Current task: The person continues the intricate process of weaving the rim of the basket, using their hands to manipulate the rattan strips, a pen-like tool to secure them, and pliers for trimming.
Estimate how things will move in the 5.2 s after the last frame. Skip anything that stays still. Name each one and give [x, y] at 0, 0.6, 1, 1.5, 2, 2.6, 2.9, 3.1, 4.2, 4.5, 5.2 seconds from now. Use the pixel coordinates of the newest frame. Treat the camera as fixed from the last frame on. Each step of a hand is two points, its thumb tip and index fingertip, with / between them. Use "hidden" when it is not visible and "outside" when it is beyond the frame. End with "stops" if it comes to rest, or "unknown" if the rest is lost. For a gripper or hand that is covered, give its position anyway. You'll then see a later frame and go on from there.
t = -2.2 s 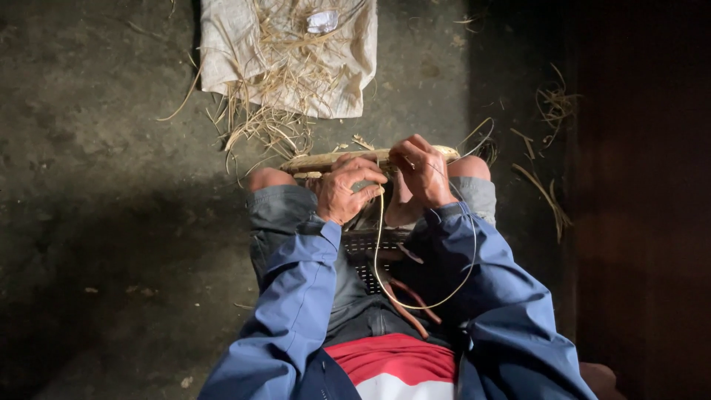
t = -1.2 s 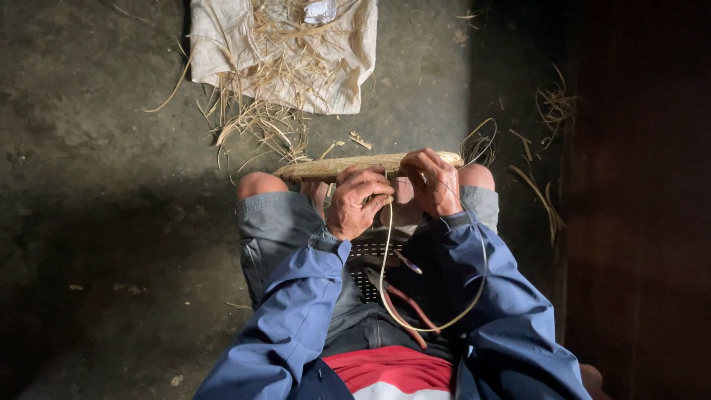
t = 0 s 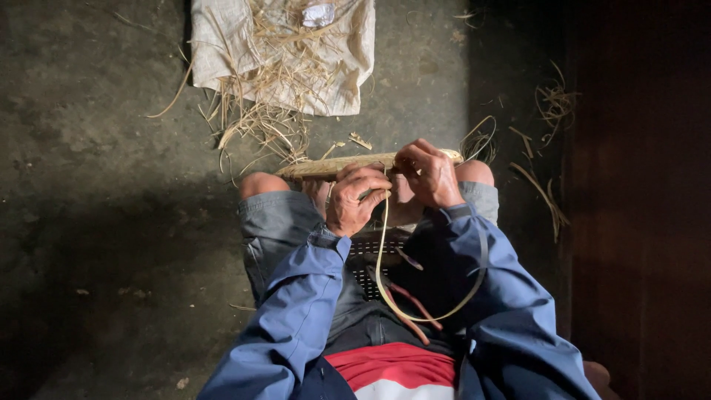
woven basket with pale rim: [372, 189] [385, 185] [390, 194] [384, 193] [380, 194] [372, 193] [382, 190] [380, 192] [388, 192] stops
long thin rattan strip: [422, 320] [323, 297] [327, 293] [300, 263] [325, 282] [336, 299] [339, 290] [330, 292] [320, 287] [316, 296] [325, 291]
purple and white pen-like tool: [409, 259] [409, 259] [409, 259] [412, 252] [415, 245] [442, 215] [461, 193] [434, 176] [406, 158] [400, 153] [424, 149]
left hand: [390, 189]/[392, 186] [361, 173]/[365, 161] [400, 176]/[395, 177] [388, 167]/[385, 172] [390, 176]/[381, 184] [389, 176]/[376, 185] [394, 175]/[385, 182] [390, 175]/[383, 182] [394, 172]/[394, 171] [392, 177]/[386, 179] [402, 177]/[395, 181]
right hand: [399, 161]/[398, 163] [421, 176]/[416, 165] [401, 190]/[399, 185] [412, 264]/[420, 247] [426, 264]/[423, 255] [413, 262]/[414, 257] [472, 213]/[468, 204] [437, 185]/[445, 184] [400, 168]/[407, 158] [405, 152]/[414, 138] [430, 139]/[434, 130]

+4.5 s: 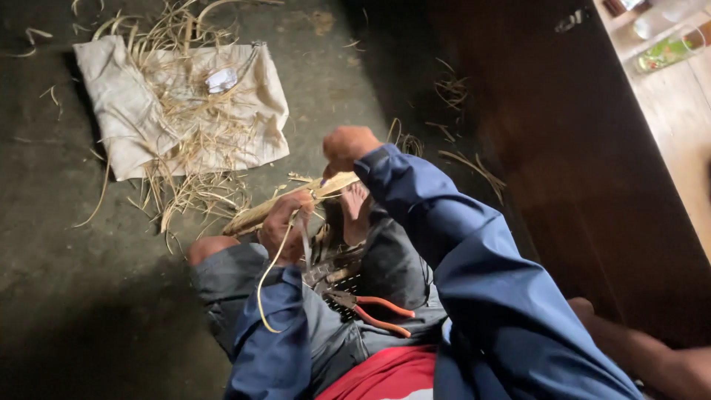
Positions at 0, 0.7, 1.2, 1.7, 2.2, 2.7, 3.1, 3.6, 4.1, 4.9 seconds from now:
long thin rattan strip: [273, 330] [279, 323] [278, 318] [272, 313] [276, 317] [275, 318] [267, 311] [297, 320] [336, 318] [324, 320]
purple and white pen-like tool: [325, 178] [339, 168] [346, 166] [367, 182] [367, 280] [370, 278] stops
left hand: [313, 201]/[309, 205] [319, 199]/[316, 204] [300, 195]/[300, 207] [316, 195]/[315, 197] [318, 194]/[315, 200] [317, 195]/[315, 199] [316, 195]/[312, 202] [319, 196]/[318, 193] [314, 196]/[310, 186] [314, 199]/[311, 191]
right hand: [327, 175]/[332, 161] [340, 158]/[341, 150] [340, 173]/[341, 165] [347, 190]/[356, 190] [364, 280]/[366, 274] [369, 297]/[371, 294] [383, 266]/[354, 255] [319, 210]/[321, 212] [329, 180]/[323, 174] [327, 180]/[325, 177]

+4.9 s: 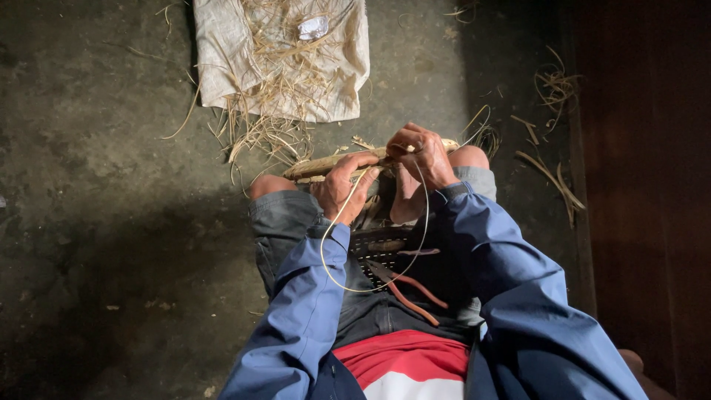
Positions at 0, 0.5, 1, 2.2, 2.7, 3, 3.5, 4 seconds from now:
woven basket with pale rim: [374, 186] [374, 188] [375, 192] [381, 198] [377, 199] [375, 198] [376, 194] [379, 193]
long thin rattan strip: [361, 290] [396, 287] [348, 285] [373, 216] [371, 195] [369, 200] [372, 199] [374, 193]
right hand: [392, 154]/[391, 150] [384, 155]/[387, 152] [374, 162]/[379, 160] [387, 197]/[388, 194] [383, 192]/[387, 190] [365, 179]/[366, 178] [367, 180]/[365, 174] [372, 185]/[369, 186]

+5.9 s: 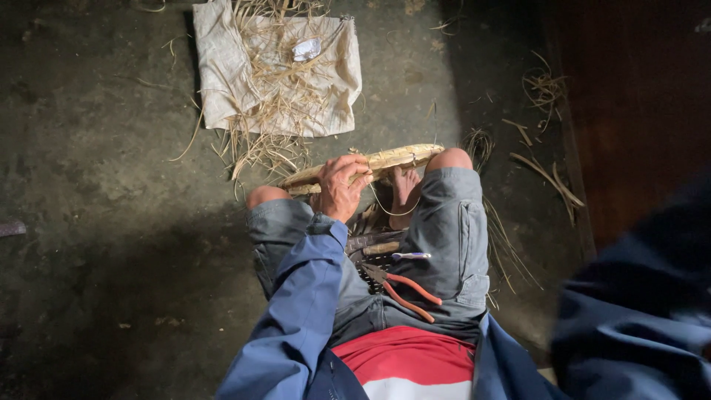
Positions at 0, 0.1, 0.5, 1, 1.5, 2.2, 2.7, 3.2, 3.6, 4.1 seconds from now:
long thin rattan strip: [394, 213] [394, 211] [380, 216] [383, 240] [386, 242] [366, 230] [373, 233] [381, 241] [381, 234] [382, 221]
left hand: [374, 175]/[368, 174] [372, 173]/[367, 172] [368, 176]/[363, 174] [366, 176]/[362, 172] [366, 177]/[363, 172] [370, 176]/[367, 172] [367, 184]/[361, 159] [348, 178]/[339, 162] [353, 182]/[355, 183] [354, 190]/[353, 190]

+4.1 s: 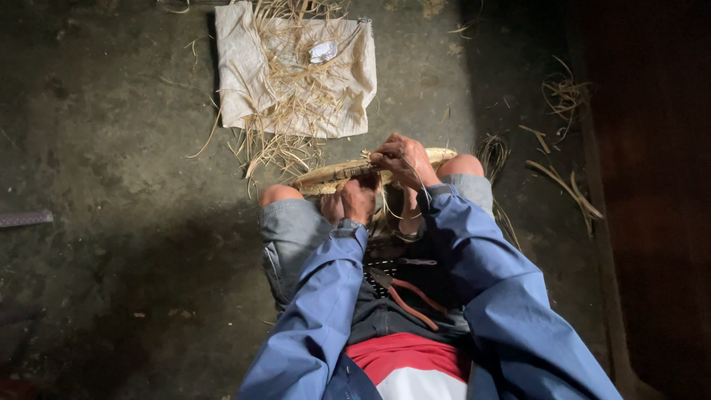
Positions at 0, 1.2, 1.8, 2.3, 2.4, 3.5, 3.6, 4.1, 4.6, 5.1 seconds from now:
long thin rattan strip: [394, 222] [385, 212] [383, 219] [374, 227] [364, 220] [332, 160] [335, 162] [371, 161] stops
left hand: [367, 191]/[367, 191] [388, 218]/[381, 206] [396, 251]/[399, 248] [359, 243]/[363, 247] [342, 242]/[346, 242] [306, 161]/[310, 164] [310, 161]/[315, 164] [350, 162]/[356, 163] [363, 159]/[367, 158] [363, 151]/[364, 153]
right hand: [372, 157]/[373, 156] [376, 153]/[376, 153] [375, 151]/[377, 153] [375, 149]/[378, 150] [373, 150]/[376, 150] [375, 157]/[373, 151] [374, 159]/[372, 151] [395, 153]/[389, 152] [412, 145]/[399, 128] [379, 148]/[377, 147]

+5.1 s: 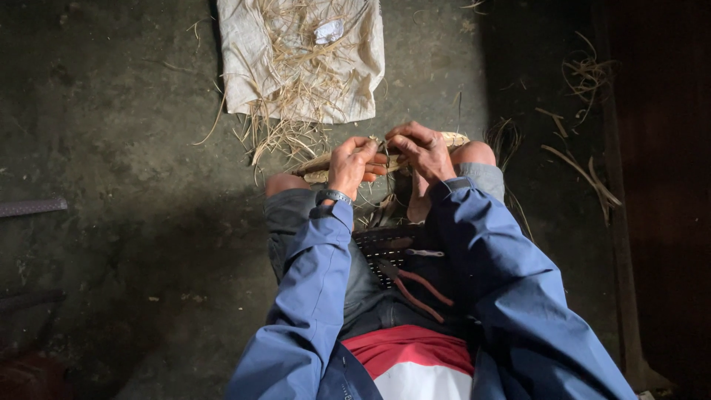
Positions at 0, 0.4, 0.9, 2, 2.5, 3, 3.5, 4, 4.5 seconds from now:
woven basket with pale rim: [381, 182] [379, 178] [379, 178] [390, 175] [395, 175] [395, 175] [394, 177] [395, 177] [394, 171]
long thin rattan strip: [384, 150] [410, 126] [396, 140] [392, 153] [391, 163] [389, 163] [395, 157] [389, 160] [393, 152]
left hand: [374, 142]/[374, 144] [368, 162]/[364, 140] [389, 151]/[367, 150] [382, 143]/[372, 141] [387, 148]/[374, 145] [386, 148]/[374, 145] [385, 151]/[372, 148] [387, 151]/[380, 146] [393, 146]/[388, 142]
right hand: [391, 139]/[389, 138] [444, 84]/[436, 81] [414, 83]/[411, 98] [407, 163]/[405, 160] [395, 157]/[396, 160] [397, 166]/[402, 173] [393, 169]/[396, 171] [396, 179]/[394, 175] [395, 157]/[396, 167]

